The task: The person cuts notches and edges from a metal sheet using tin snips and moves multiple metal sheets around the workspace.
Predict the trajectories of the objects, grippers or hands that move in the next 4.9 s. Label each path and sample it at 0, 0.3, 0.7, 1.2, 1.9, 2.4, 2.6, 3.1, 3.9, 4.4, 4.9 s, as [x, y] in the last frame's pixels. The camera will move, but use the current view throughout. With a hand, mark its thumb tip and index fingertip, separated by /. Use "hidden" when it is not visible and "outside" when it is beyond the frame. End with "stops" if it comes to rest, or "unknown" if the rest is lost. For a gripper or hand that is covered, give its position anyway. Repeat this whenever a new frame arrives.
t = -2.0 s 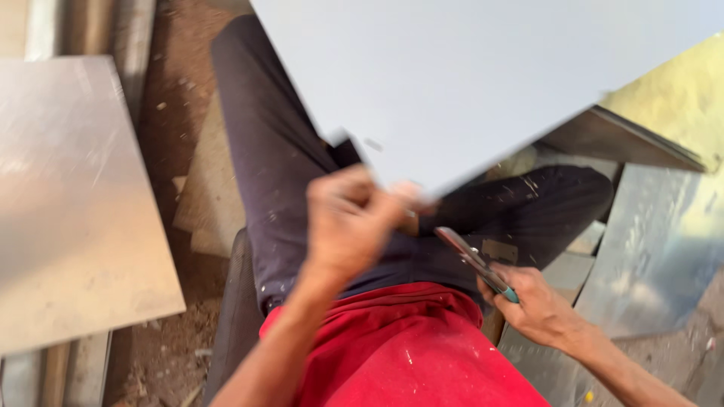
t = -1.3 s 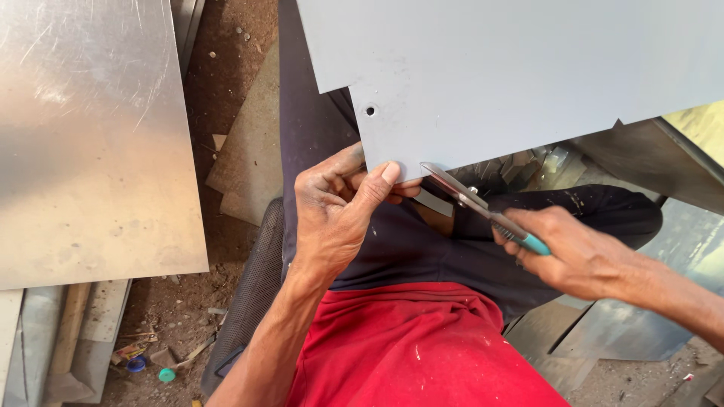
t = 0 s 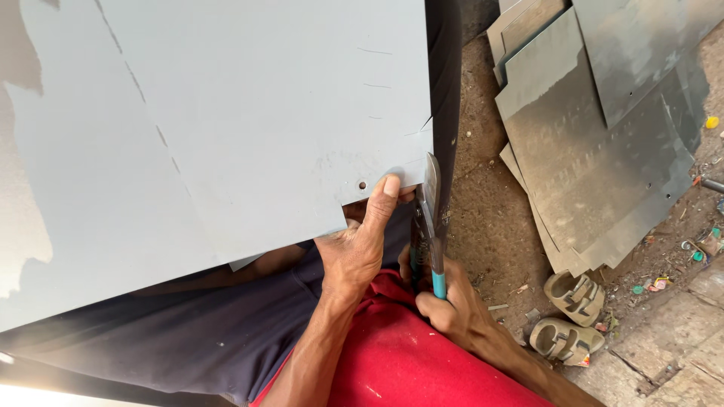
teal-handled tin snips: [431, 235] [425, 234] [401, 235] [328, 255] [357, 293] [375, 292] stops
metal sheet with pale grey coating: [215, 136] [193, 141] [72, 207] [58, 251] [22, 195] [34, 126] [89, 63] outside outside outside outside
left hand: [392, 183]/[388, 172] [392, 191]/[388, 183] [293, 247]/[287, 237] [227, 282]/[230, 281] [279, 256]/[269, 239] [312, 274]/[323, 265] [217, 316]/[191, 261] outside [176, 105]/[202, 112] outside/[27, 208] [150, 139]/[174, 157]
right hand: [428, 301]/[411, 276] [421, 291]/[410, 277] [438, 258]/[439, 241] [394, 260]/[392, 252] [420, 284]/[418, 271] [352, 305]/[345, 286] [275, 272]/[268, 251] [444, 173]/[445, 179] outside outside [517, 37]/[521, 13]

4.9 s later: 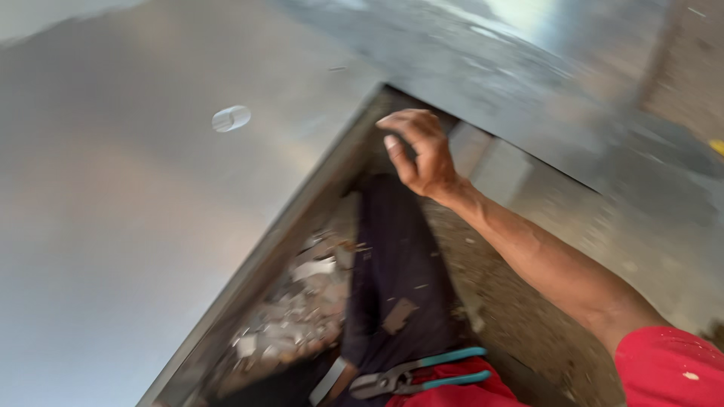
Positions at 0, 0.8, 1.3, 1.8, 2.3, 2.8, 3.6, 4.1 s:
stained, scuffed metal sheet: [520, 68] [527, 77] [607, 68] [576, 134] [231, 215] [164, 276] [235, 255] [235, 255]
small brown metal marking gauge: [398, 315] [398, 315] [398, 315] [398, 315] [398, 315] [398, 315] [409, 270] [448, 174]
left hand: [222, 330]/[240, 333] [464, 206]/[439, 198] [501, 96]/[489, 96] [477, 98]/[453, 69] [328, 334]/[341, 345] [265, 349]/[290, 348] [363, 289]/[359, 267] [337, 243]/[356, 187]
right hand: [394, 143]/[389, 130] [674, 157]/[664, 162] outside [600, 240]/[593, 240] [543, 195]/[542, 190] [404, 168]/[407, 158] [402, 274]/[387, 251] [441, 179]/[439, 164]

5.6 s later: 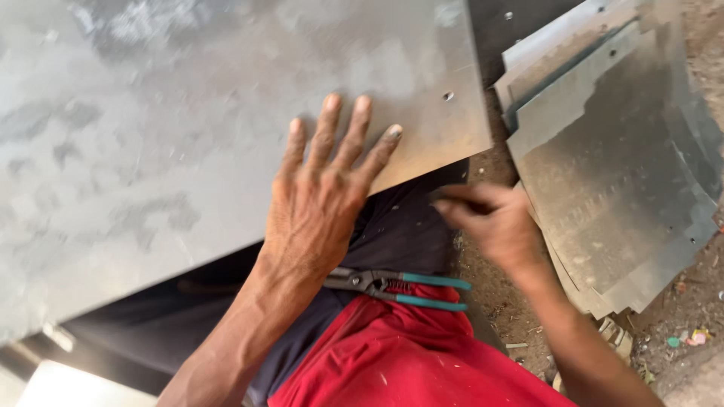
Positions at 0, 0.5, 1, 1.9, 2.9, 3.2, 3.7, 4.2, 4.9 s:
teal-handled tin snips: [390, 286] [402, 271] [428, 250] [387, 277] [427, 261] [418, 261] [394, 248] [390, 237] [468, 241]
stained, scuffed metal sheet: [204, 124] [202, 162] [179, 245] [179, 282] [192, 210] [194, 205] [172, 218] [160, 209] [171, 164]
small brown metal marking gauge: [447, 198] [427, 209] stops
left hand: [338, 191]/[394, 132] [328, 184]/[322, 161] [247, 339]/[238, 320] [248, 368]/[255, 351] [338, 223]/[352, 214] [337, 224]/[347, 216] [319, 235]/[325, 229] [321, 237]/[327, 231] [384, 181]/[367, 158]
right hand: [459, 193]/[463, 175] [452, 293]/[438, 265] [459, 290]/[445, 274] [425, 325]/[394, 304] [431, 350]/[394, 307] [421, 340]/[389, 294] [390, 317]/[375, 304] [373, 302]/[367, 293] [458, 306]/[448, 297]

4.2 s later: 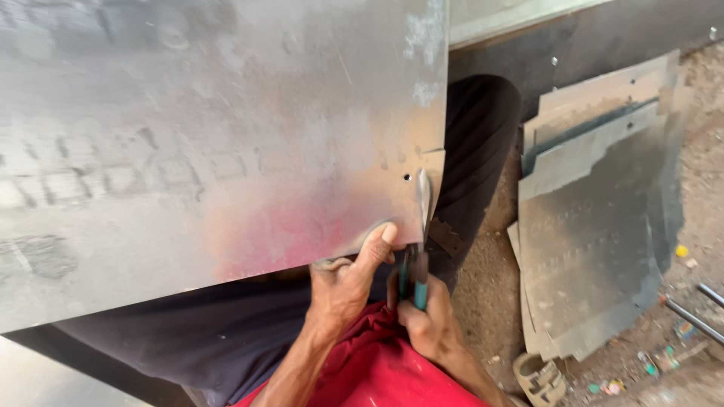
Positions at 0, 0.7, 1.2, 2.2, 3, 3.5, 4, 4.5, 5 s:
teal-handled tin snips: [419, 249] [476, 274] [518, 265] [463, 240] [423, 262] [408, 259] [407, 261] [439, 253] [434, 254]
stained, scuffed metal sheet: [215, 147] [233, 103] [246, 79] [337, 68] [201, 209] [211, 218] [207, 197] [149, 184] [243, 141]
left hand: [389, 231]/[391, 227] [442, 196]/[434, 170] [417, 242]/[401, 201] [498, 189]/[490, 179] [318, 295]/[300, 270] [310, 301]/[297, 277] [313, 312]/[306, 291] [312, 246]/[315, 235] [411, 205]/[418, 195]
right hand: [406, 307]/[396, 296] [458, 330]/[449, 319] [476, 310]/[468, 295] [433, 304]/[419, 289] [471, 301]/[426, 277] [449, 291]/[444, 275] [451, 290]/[448, 277] [460, 323]/[432, 300] [429, 322]/[419, 310]

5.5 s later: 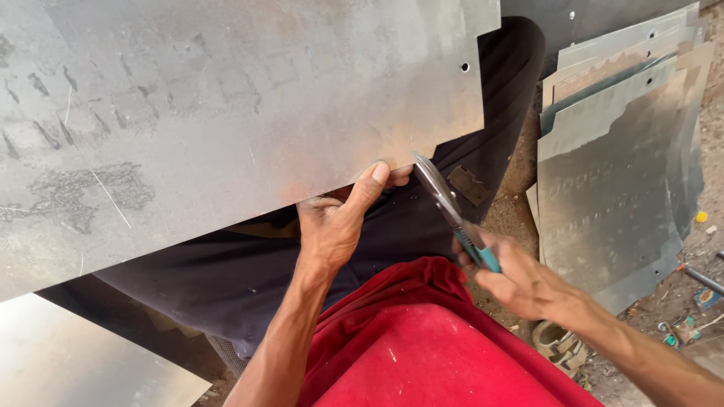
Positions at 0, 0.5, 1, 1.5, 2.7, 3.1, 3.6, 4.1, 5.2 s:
teal-handled tin snips: [457, 218] [471, 209] [440, 198] [479, 199] [481, 229] [467, 223] [459, 201] [421, 193] [416, 194]
stained, scuffed metal sheet: [221, 119] [233, 108] [253, 88] [251, 104] [227, 73] [184, 101] [191, 108] [213, 127] [177, 124]
left hand: [383, 170]/[392, 163] [391, 163]/[399, 158] [430, 140]/[431, 128] [408, 154]/[410, 145] [489, 118]/[460, 98] [431, 124]/[426, 114] [258, 160]/[249, 151] [298, 164]/[306, 154] [352, 133]/[350, 125]
right hand: [481, 282]/[465, 260] [492, 272]/[484, 257] [421, 276]/[414, 266] [517, 258]/[497, 233] [476, 287]/[466, 277] [467, 272]/[460, 265] [472, 254]/[458, 247] [472, 240]/[444, 224] [425, 273]/[406, 247]

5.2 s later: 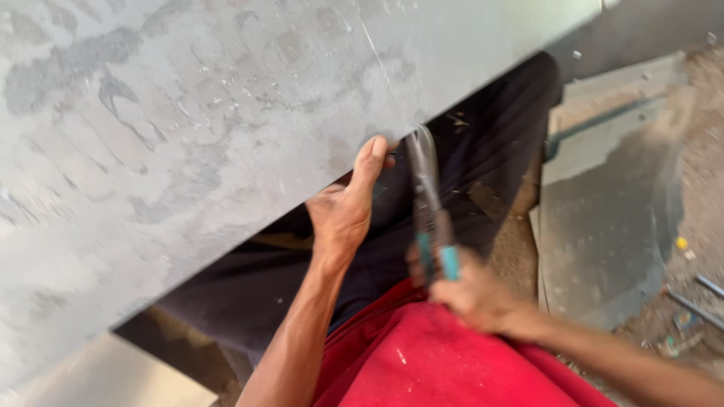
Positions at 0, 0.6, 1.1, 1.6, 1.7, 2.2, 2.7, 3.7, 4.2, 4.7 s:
teal-handled tin snips: [431, 209] [473, 187] [479, 186] [442, 213] [415, 238] [362, 253] [416, 232] [453, 255] [442, 252] [442, 252]
stained, scuffed metal sheet: [215, 124] [247, 94] [209, 114] [162, 182] [178, 183] [158, 248] [196, 207] [172, 199] [145, 192] [249, 120]
small brown metal marking gauge: [484, 199] [484, 199] [484, 199] [484, 199] [484, 199] [484, 199] [484, 199] [484, 199] [505, 189] [493, 182]
left hand: [380, 147]/[377, 139] [436, 120]/[417, 107] [349, 228]/[330, 165] [216, 253]/[214, 250] [276, 215]/[265, 205] [243, 283]/[243, 271] [305, 245]/[301, 234] [359, 176]/[356, 164] [351, 267]/[335, 250] [306, 245]/[301, 261]
right hand: [436, 287]/[417, 261] [475, 247]/[487, 241] [470, 242]/[463, 234] [450, 255]/[436, 254] [443, 274]/[425, 265] [431, 276]/[401, 255] [483, 266]/[452, 247] [492, 281]/[500, 273] [487, 201]/[514, 175] [495, 183]/[498, 155]

